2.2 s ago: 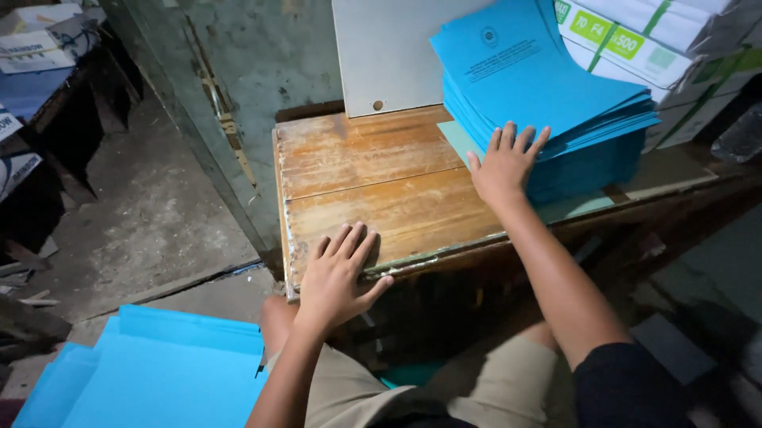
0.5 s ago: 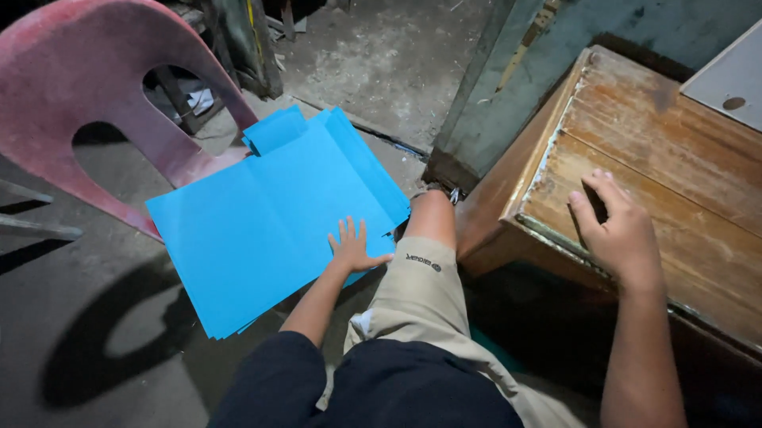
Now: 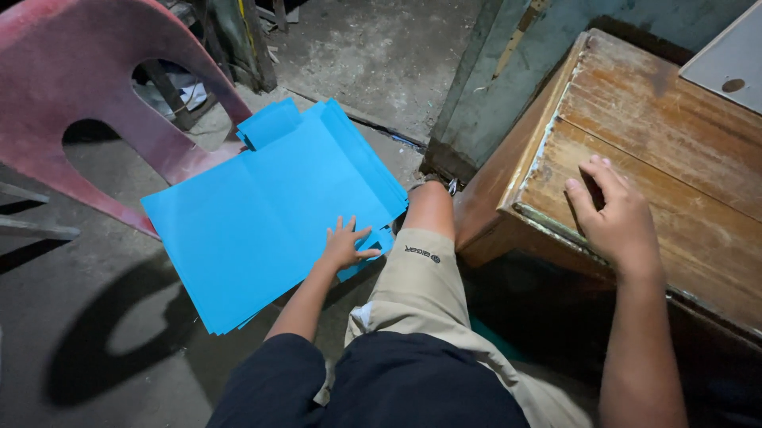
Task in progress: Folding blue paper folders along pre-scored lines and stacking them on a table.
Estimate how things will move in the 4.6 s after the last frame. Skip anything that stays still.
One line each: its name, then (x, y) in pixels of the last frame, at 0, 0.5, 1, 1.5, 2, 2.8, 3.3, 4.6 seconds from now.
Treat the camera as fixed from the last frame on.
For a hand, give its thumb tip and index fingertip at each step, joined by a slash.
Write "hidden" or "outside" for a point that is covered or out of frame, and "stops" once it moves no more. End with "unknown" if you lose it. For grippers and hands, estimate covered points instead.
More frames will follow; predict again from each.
blue paper folder: (268, 220) (253, 227) (592, 137) (631, 205) outside (678, 162) outside (682, 192)
left hand: (379, 252)/(371, 228) (370, 207)/(375, 209) (659, 236)/(679, 228) (581, 320)/(653, 299) (602, 261)/(661, 262) (705, 250)/(711, 214) (694, 260)/(702, 191) (665, 316)/(667, 249)
right hand: (572, 185)/(579, 167) (573, 187)/(580, 171) outside/(723, 142) (705, 242)/(730, 215) (740, 249)/outside outside (705, 243)/(712, 213) (685, 155)/(701, 148)

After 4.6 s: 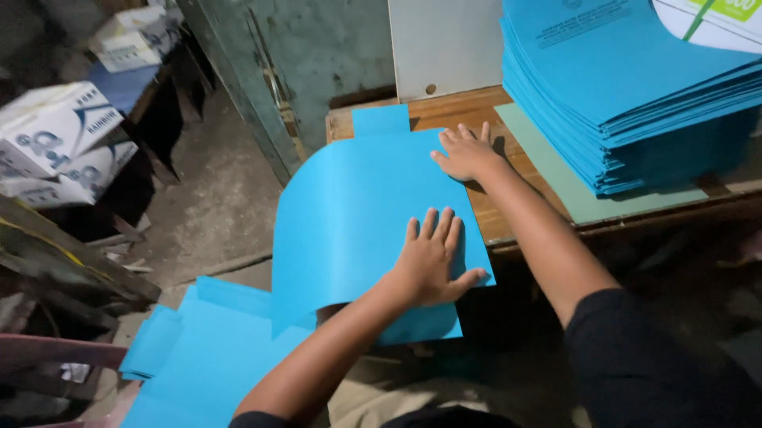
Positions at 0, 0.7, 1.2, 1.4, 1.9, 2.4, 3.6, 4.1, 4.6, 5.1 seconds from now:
blue paper folder: (369, 220) (375, 216) (372, 208) (368, 196) (363, 195) (354, 197) (361, 203) (397, 246) (406, 244) (397, 248)
left hand: (483, 272)/(458, 221) (480, 260)/(454, 216) (462, 228)/(453, 199) (462, 200)/(456, 177) (435, 302)/(425, 233) (408, 230)/(411, 203) (449, 285)/(428, 237) (464, 343)/(477, 310) (460, 201)/(448, 174) (440, 164)/(405, 133)
right hand: (430, 150)/(442, 135) (459, 215)/(464, 182) (468, 199)/(470, 187) (468, 222)/(469, 190) (466, 238)/(462, 199) (460, 232)/(465, 193) (422, 297)/(429, 249) (472, 180)/(479, 157) (461, 185)/(477, 161) (469, 172)/(477, 160)

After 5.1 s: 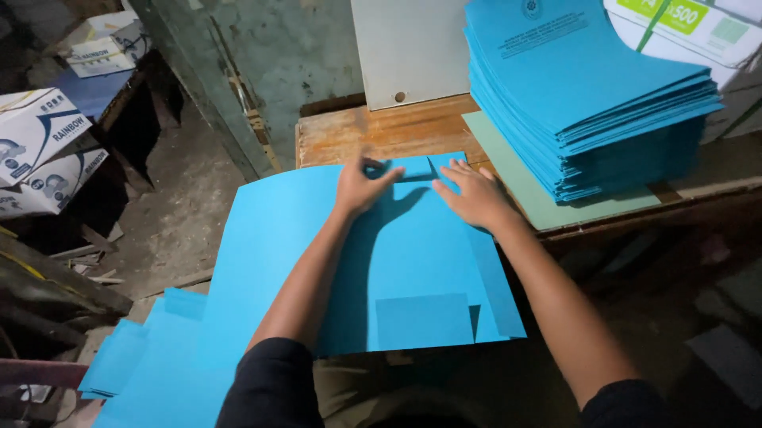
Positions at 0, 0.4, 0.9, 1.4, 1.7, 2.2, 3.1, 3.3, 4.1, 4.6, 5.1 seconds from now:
blue paper folder: (363, 259) (358, 262) (350, 265) (348, 263) (350, 264) (354, 264) (347, 260) (339, 262) (336, 258) (415, 233) (390, 196)
left hand: (403, 175)/(370, 144) (410, 187)/(398, 172) (405, 190)/(397, 160) (404, 186)/(394, 155) (393, 180)/(373, 159) (401, 185)/(382, 158) (368, 274)/(356, 269) (332, 352)/(317, 311) (356, 342)/(307, 302) (376, 349)/(412, 337) (413, 278)/(424, 248)
right hand: (430, 182)/(440, 170) (403, 169)/(402, 162) (396, 175)/(404, 163) (397, 176)/(403, 167) (402, 173)/(415, 160) (401, 172)/(419, 160) (394, 181)/(410, 156) (396, 181)/(408, 152) (402, 178)/(399, 164) (455, 130)/(441, 130) (425, 169)/(419, 155)

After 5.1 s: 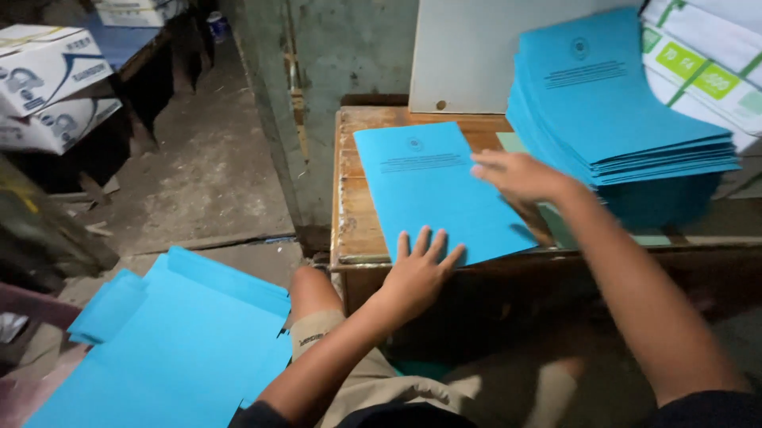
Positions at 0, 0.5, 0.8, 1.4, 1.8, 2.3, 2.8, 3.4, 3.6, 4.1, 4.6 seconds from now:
blue paper folder: (438, 193) (444, 193) (439, 188) (442, 191) (449, 191) (455, 190) (446, 191) (454, 199) (456, 201) (467, 199) (484, 207)
left hand: (445, 275)/(461, 247) (449, 275)/(452, 249) (446, 278)/(446, 257) (425, 234)/(406, 202) (411, 155)/(382, 138) (420, 242)/(403, 202) (424, 244)/(402, 206) (415, 238)/(405, 204) (414, 238)/(405, 205) (417, 237)/(406, 205) (427, 254)/(419, 212)
right hand: (479, 173)/(471, 159) (371, 169)/(368, 155) (365, 147)/(360, 135) (422, 201)/(419, 180) (424, 204)/(426, 180) (423, 205)/(428, 180) (365, 157)/(360, 146) (406, 171)/(408, 154) (444, 197)/(452, 174) (499, 280)/(515, 247) (496, 276)/(491, 274)

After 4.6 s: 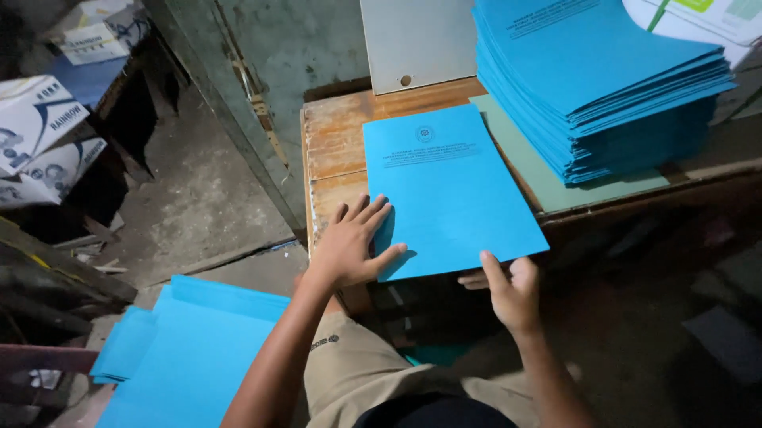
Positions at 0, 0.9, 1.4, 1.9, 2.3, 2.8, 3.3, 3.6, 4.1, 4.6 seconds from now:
blue paper folder: (446, 190) (585, 42) stops
blue paper folder: (190, 369) (190, 369) (190, 369) (190, 369) (190, 369) outside (74, 282) (318, 162) (382, 187) (379, 187)
left hand: (403, 248)/(391, 204) (404, 241)/(390, 206) (364, 233)/(361, 211) (227, 341)/(212, 333) (251, 385)/(223, 380) (279, 389)/(226, 379) (312, 338)/(237, 285) (395, 246)/(379, 197) (437, 230)/(420, 215) (477, 143)/(452, 126)
right hand: (481, 256)/(477, 254) (531, 139)/(559, 117) (352, 229)/(353, 213) (245, 350)/(241, 334) (271, 353)/(273, 328) (272, 325)/(267, 326) (316, 203)/(318, 201) (520, 171)/(532, 152) (467, 220)/(486, 204) (472, 218)/(487, 205)

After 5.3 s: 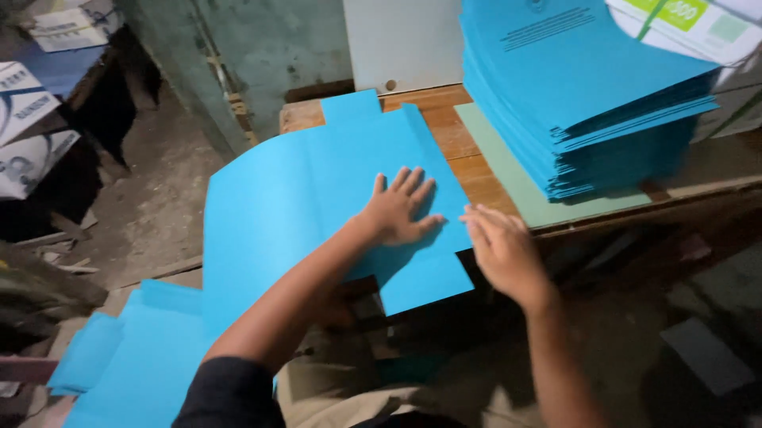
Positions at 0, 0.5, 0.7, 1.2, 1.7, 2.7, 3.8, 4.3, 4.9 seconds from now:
blue paper folder: (333, 208) (329, 216) (326, 211) (311, 213) (309, 214) (320, 231) (353, 245) (350, 245) (335, 247)
left hand: (440, 219)/(431, 181) (438, 229)/(433, 191) (436, 225)/(432, 191) (424, 192)/(414, 180) (393, 176)/(402, 183) (382, 312)/(396, 290) (387, 167)/(352, 115) (390, 181)/(377, 155) (395, 181)/(393, 148)
right hand: (468, 225)/(461, 219) (433, 158)/(430, 140) (420, 139)/(418, 125) (445, 215)/(434, 194) (442, 284)/(435, 240) (445, 206)/(449, 205) (443, 171)/(447, 153) (378, 162)/(377, 148) (388, 165)/(398, 137)

